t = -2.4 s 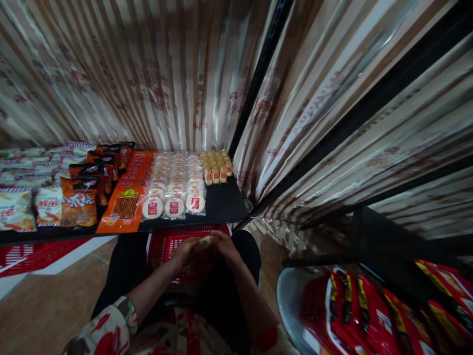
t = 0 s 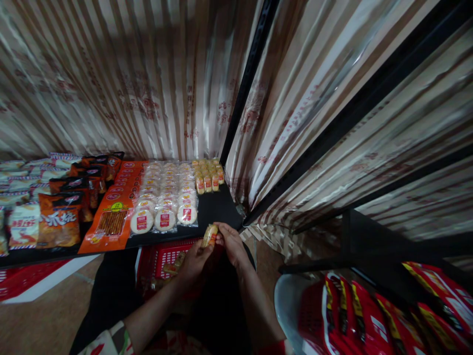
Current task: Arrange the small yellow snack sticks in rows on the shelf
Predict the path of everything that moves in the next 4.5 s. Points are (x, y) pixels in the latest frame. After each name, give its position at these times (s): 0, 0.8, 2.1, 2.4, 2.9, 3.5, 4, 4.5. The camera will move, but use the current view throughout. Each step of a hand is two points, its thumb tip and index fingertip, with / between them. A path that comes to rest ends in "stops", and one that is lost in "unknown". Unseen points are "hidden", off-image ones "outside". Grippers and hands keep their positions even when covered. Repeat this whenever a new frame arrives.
small yellow snack stick with red label: (210, 236) (213, 236) (217, 219) (219, 212) (224, 197) (228, 186) (227, 180) (225, 177)
right hand: (218, 224)/(214, 225) (220, 231)/(221, 233) (219, 228)/(220, 215) (221, 219)/(221, 209) (225, 206)/(226, 197) (227, 194)/(230, 186) (226, 187)/(231, 182) (225, 187)/(225, 180)

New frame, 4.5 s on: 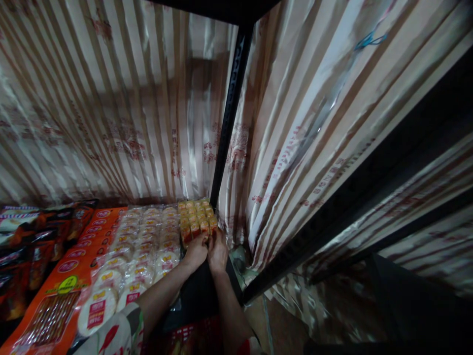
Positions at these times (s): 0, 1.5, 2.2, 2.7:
left hand: (204, 245)/(210, 233) (211, 247)/(212, 239) (206, 279)/(212, 278) (197, 315)/(204, 312)
right hand: (214, 238)/(215, 228) (216, 245)/(212, 233) (209, 278)/(204, 265) (199, 311)/(194, 301)

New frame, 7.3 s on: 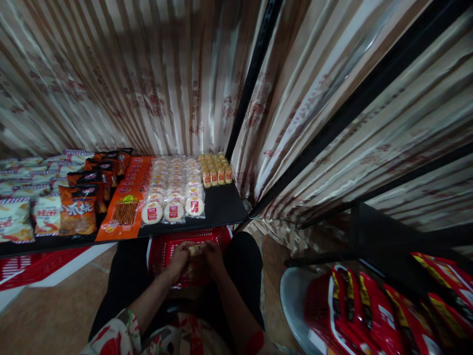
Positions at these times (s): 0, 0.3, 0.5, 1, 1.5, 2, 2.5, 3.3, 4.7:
small yellow snack stick with red label: (196, 250) (199, 248) (202, 246) (206, 242) (210, 241) (212, 239) (215, 239) (214, 234) (215, 230)
left hand: (192, 253)/(195, 242) (193, 252)/(198, 243) (195, 249)/(199, 242) (198, 246)/(202, 238) (201, 244)/(208, 240) (208, 244)/(211, 240) (209, 248)/(213, 239) (209, 237)/(209, 236) (214, 226)/(210, 225)
right hand: (204, 246)/(203, 242) (206, 243)/(206, 239) (210, 242)/(210, 238) (215, 238)/(215, 235) (220, 236)/(218, 232) (221, 233)/(220, 231) (222, 231)/(221, 232) (223, 226)/(219, 228) (224, 230)/(223, 230)

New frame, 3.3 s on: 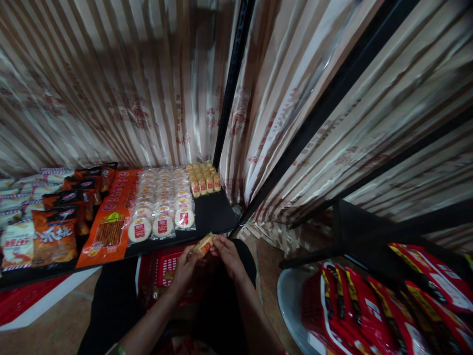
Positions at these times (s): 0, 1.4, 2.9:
small yellow snack stick with red label: (204, 246) (205, 241) (210, 220)
left hand: (199, 250)/(200, 248) (204, 237)/(200, 236) (202, 222)/(203, 215)
right hand: (212, 237)/(210, 239) (214, 240)/(213, 240) (210, 226)/(212, 220)

